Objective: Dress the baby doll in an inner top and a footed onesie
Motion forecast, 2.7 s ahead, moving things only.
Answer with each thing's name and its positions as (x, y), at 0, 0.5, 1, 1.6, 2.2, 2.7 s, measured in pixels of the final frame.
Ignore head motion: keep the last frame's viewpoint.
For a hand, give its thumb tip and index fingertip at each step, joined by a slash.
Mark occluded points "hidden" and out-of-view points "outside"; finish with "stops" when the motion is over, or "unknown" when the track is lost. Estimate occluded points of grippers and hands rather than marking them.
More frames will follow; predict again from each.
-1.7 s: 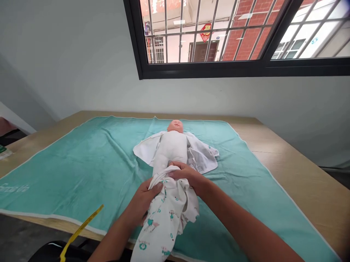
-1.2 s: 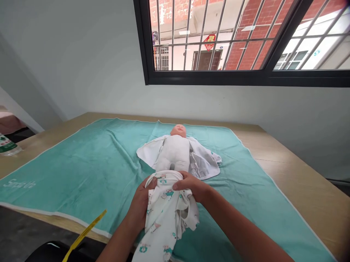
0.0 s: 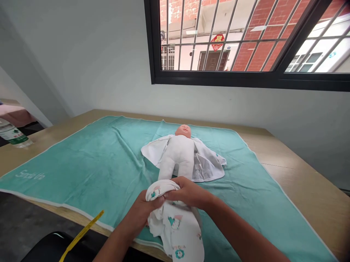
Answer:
white printed baby pants: (174, 220) (175, 216) (169, 217) (171, 217) (170, 232) (170, 231)
left hand: (166, 197)/(170, 191) (173, 213)/(176, 203) (160, 200)/(163, 188) (167, 207)/(159, 191) (168, 219)/(156, 204) (156, 223)/(156, 215)
right hand: (165, 198)/(163, 198) (169, 198)/(162, 192) (167, 210)/(161, 200) (169, 204)/(165, 195) (176, 242)/(161, 220) (165, 213)/(162, 208)

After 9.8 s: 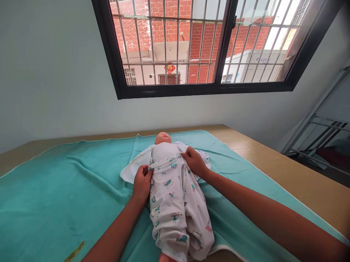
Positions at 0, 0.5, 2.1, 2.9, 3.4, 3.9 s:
white printed baby pants: (176, 204) (174, 205) (171, 180) (171, 168) (171, 168) (172, 174)
baby doll: (168, 167) (169, 165) (169, 159) (169, 153) (169, 151) (169, 155)
left hand: (155, 167)/(153, 168) (153, 168)/(152, 168) (157, 148)/(155, 150) (159, 149)/(158, 154) (156, 144)/(156, 151) (160, 152)/(159, 157)
right hand: (182, 154)/(187, 158) (187, 169)/(186, 168) (176, 147)/(178, 150) (176, 149)/(181, 155) (180, 147)/(180, 152) (179, 151)/(181, 156)

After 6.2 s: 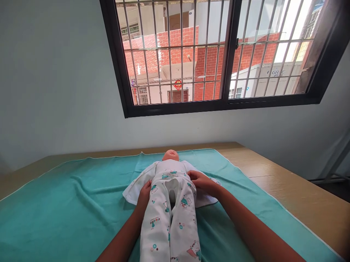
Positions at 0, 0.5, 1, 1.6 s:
white printed baby pants: (171, 217) (180, 221) (180, 224) (177, 211)
right hand: (186, 185)/(185, 181) (187, 178)/(189, 178) (185, 177)/(189, 178) (182, 167)/(184, 169)

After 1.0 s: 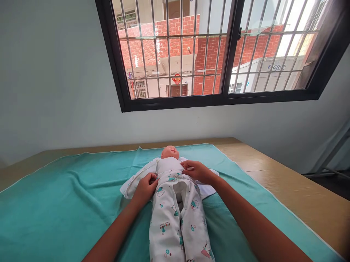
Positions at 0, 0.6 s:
white printed baby pants: (178, 217) (175, 205)
left hand: (161, 179)/(158, 182) (158, 170)/(156, 172)
right hand: (183, 172)/(187, 173) (180, 162)/(183, 164)

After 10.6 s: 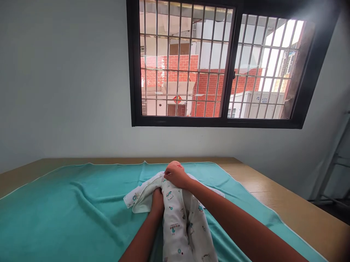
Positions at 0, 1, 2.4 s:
white printed baby pants: (185, 220) (180, 238) (198, 233)
baby doll: (179, 195) (178, 203) (193, 211)
right hand: (166, 175)/(167, 176) (181, 174)/(180, 174) outside

